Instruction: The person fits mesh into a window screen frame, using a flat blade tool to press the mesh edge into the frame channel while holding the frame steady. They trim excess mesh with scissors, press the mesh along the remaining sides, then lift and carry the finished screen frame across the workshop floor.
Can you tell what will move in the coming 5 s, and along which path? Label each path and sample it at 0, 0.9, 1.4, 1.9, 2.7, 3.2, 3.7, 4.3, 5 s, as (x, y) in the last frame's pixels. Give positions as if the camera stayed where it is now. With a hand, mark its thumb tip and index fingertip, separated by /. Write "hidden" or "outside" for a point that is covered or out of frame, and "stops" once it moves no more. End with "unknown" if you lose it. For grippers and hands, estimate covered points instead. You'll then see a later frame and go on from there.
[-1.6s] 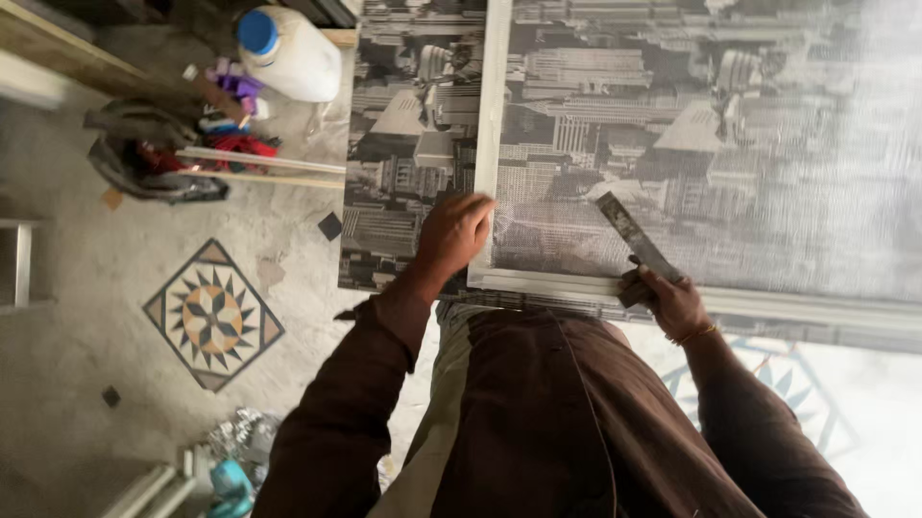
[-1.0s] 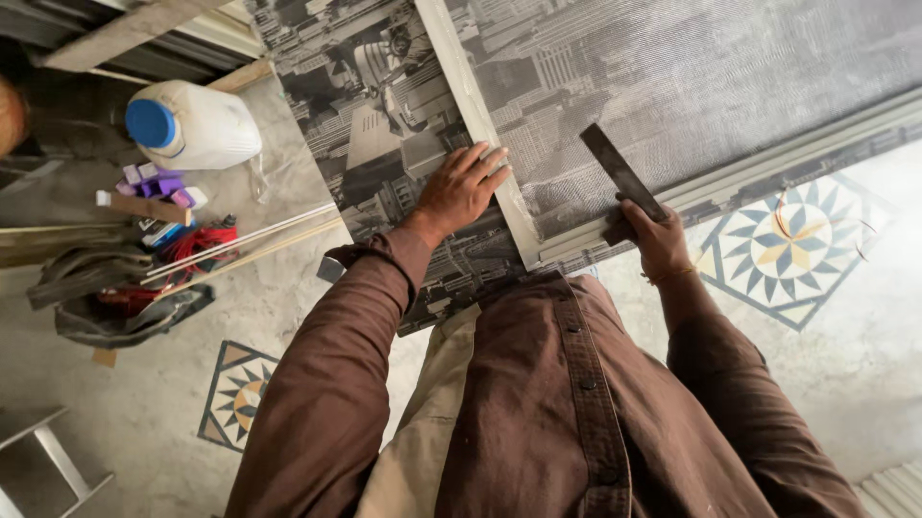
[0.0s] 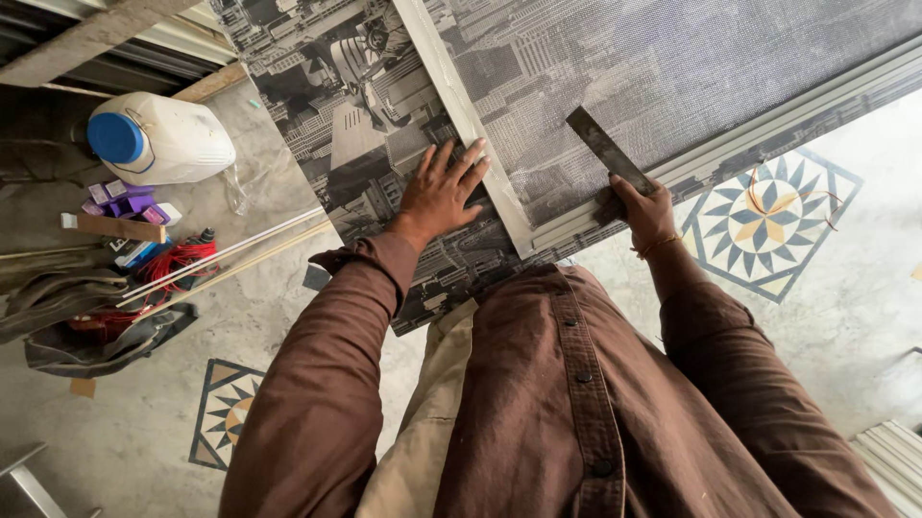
metal try square: (612, 158) (612, 159) (611, 155) (668, 94) stops
left hand: (479, 209)/(487, 157) (508, 201)/(484, 199) (527, 216)/(486, 209) (503, 227)/(469, 215) (588, 334)/(551, 345) (602, 317)/(575, 325) (496, 252)/(478, 249) (538, 215)/(517, 224) (514, 222)/(501, 225)
right hand: (617, 179)/(611, 182) (616, 179)/(610, 183) (622, 184)/(612, 184) (729, 99)/(732, 87) unknown

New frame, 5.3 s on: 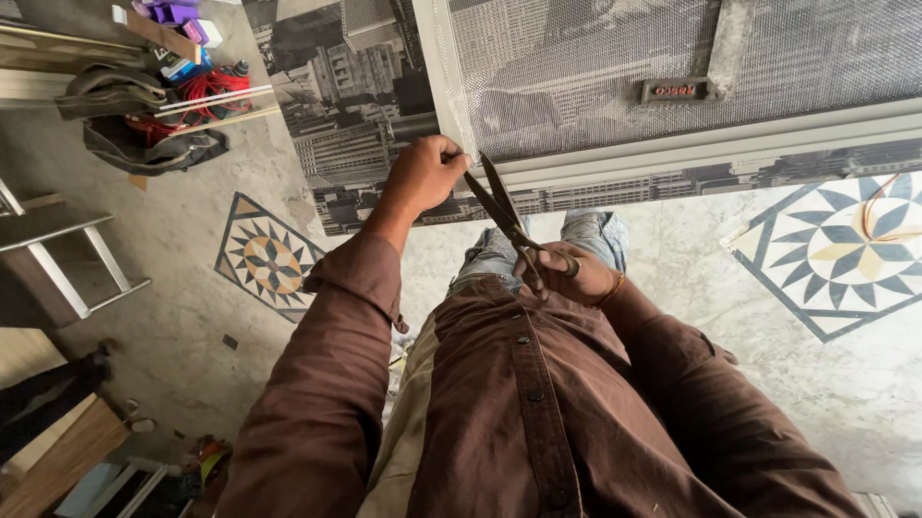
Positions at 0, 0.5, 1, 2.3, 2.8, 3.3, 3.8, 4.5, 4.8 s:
large brass-handled scissors: (516, 233) (493, 232) (487, 226) (486, 218) (482, 217) (481, 203) (474, 197) stops
right hand: (543, 254)/(519, 275) (512, 261)/(491, 275) (501, 259)/(484, 269) (502, 249)/(484, 259) (489, 251)/(474, 261) (496, 234)/(475, 246) (484, 232)/(472, 245) (478, 236)/(474, 245) (487, 230)/(478, 240)

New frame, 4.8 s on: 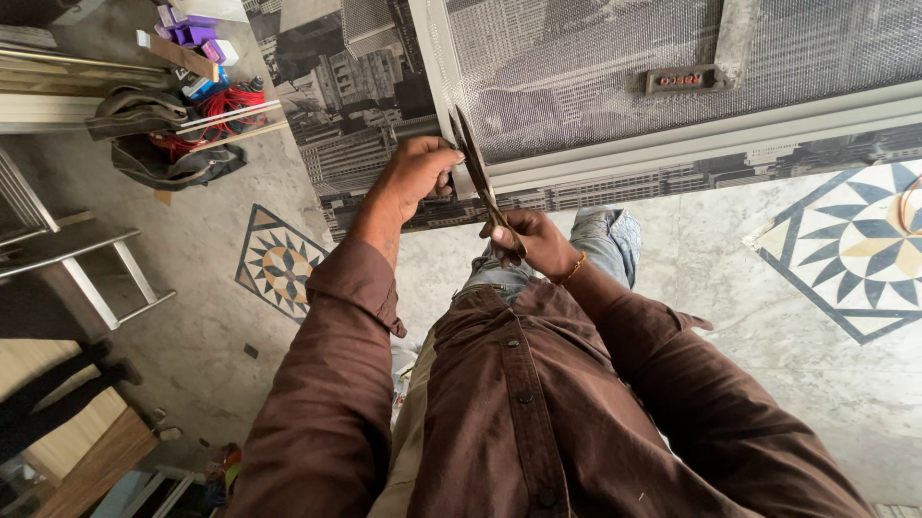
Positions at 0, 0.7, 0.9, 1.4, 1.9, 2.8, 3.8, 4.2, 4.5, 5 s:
large brass-handled scissors: (483, 190) (484, 175) (480, 166) (474, 155) (479, 152) (469, 109) (461, 84) stops
thin strip of mesh: hidden hidden hidden hidden hidden (442, 123) (433, 113) (428, 99) (426, 111) (442, 51)
left hand: (459, 155)/(453, 165) (449, 148)/(446, 157) (450, 147)/(443, 156) (456, 148)/(452, 159) (451, 147)/(447, 155) (439, 141)/(439, 152) (429, 148)/(431, 158) (419, 145)/(421, 155) (409, 73)/(402, 70) (466, 22)/(451, 29)
right hand: (494, 230)/(486, 240) (495, 209)/(489, 232) (492, 199)/(482, 221) (480, 194)/(483, 216) (478, 192)/(486, 219) (468, 148)/(475, 177) (462, 116)/(462, 146) (468, 112)/(465, 145) (452, 128)/(473, 158) (483, 104)/(468, 147)

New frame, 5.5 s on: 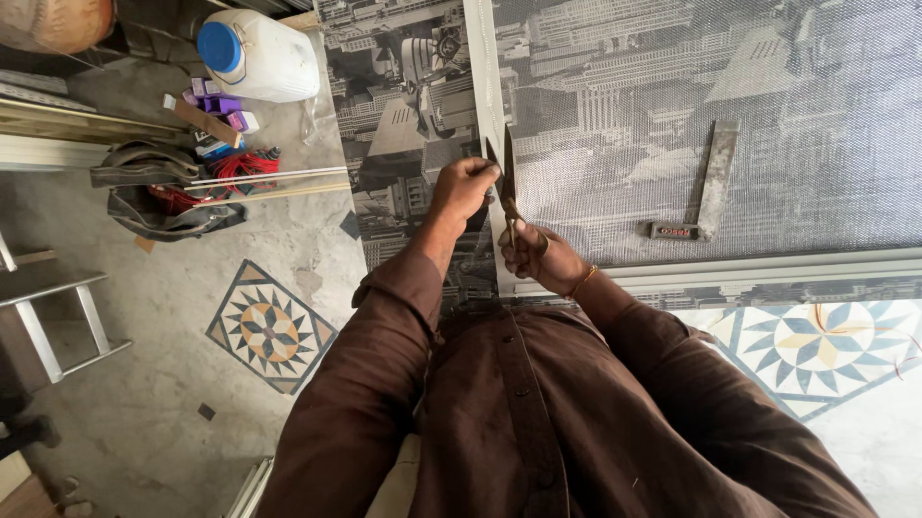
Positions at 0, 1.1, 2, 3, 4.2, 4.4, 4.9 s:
large brass-handled scissors: (509, 200) (506, 179) (504, 138) (495, 80) (492, 30) outside outside
thin strip of mesh: (488, 194) (480, 199) (470, 190) (454, 155) (442, 123) (442, 121) (440, 109)
left hand: (498, 171)/(498, 172) (484, 163)/(488, 170) (471, 159)/(482, 160) (443, 162)/(456, 159) (422, 163)/(437, 154) (421, 168)/(433, 160) (414, 168)/(426, 159)
right hand: (521, 219)/(507, 245) (517, 197)/(505, 225) (513, 153)/(502, 187) (504, 95)/(493, 135) (499, 42)/(489, 86) (496, 13)/(486, 64) (491, 13)/(488, 57)

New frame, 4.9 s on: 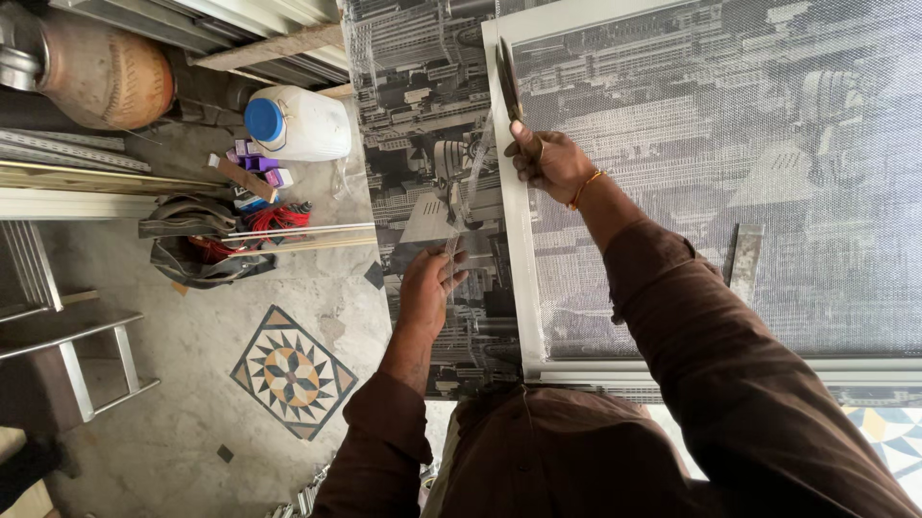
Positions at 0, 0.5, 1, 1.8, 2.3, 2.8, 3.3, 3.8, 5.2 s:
large brass-handled scissors: (513, 107) (506, 76) (507, 65) (503, 30) (496, 3) outside (496, 33) (616, 258) (418, 216)
thin strip of mesh: (467, 204) (465, 195) (463, 183) (458, 196) (453, 208) (448, 210) hidden hidden hidden
left hand: (441, 256)/(452, 246) (439, 263)/(452, 256) (436, 262)/(448, 255) (431, 264)/(443, 256) (433, 268)/(442, 263) (431, 270)/(441, 265) (346, 310)/(350, 301) (400, 346)/(397, 327) (426, 230)/(426, 229)
right hand: (516, 124)/(513, 156) (508, 93)/(506, 129) (510, 84)/(505, 126) (505, 52)/(505, 90) (502, 17)/(496, 66) outside/(496, 37) (512, 53)/(523, 88) (604, 293)/(593, 279) (509, 437)/(520, 427)

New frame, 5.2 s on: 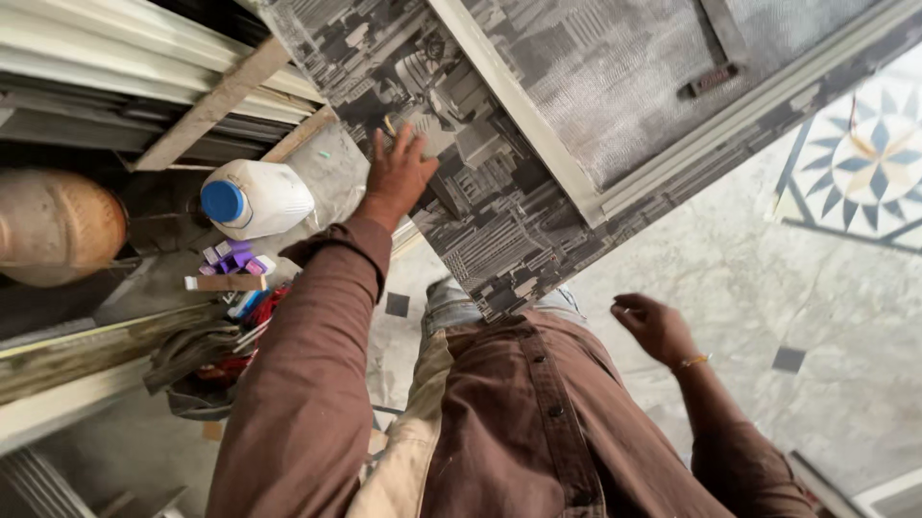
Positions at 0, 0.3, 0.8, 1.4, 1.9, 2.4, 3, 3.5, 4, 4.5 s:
large brass-handled scissors: (413, 144) (400, 128) (391, 113) stops
left hand: (427, 166)/(426, 166) (426, 104)/(427, 97) (554, 201)/(580, 180) (554, 191)/(574, 185) (557, 189)/(573, 186) (554, 189)/(572, 186) (570, 199)/(585, 185) (580, 198)/(583, 192) (583, 195)/(585, 192) (565, 187)/(577, 177)
right hand: (617, 312)/(620, 302) (623, 277)/(631, 272) (582, 207)/(592, 197) (585, 204)/(597, 202) (587, 205)/(597, 202) (585, 207)/(598, 207) (586, 208)/(594, 209) (586, 206)/(594, 204) (591, 197)/(606, 206) (588, 203)/(599, 187)

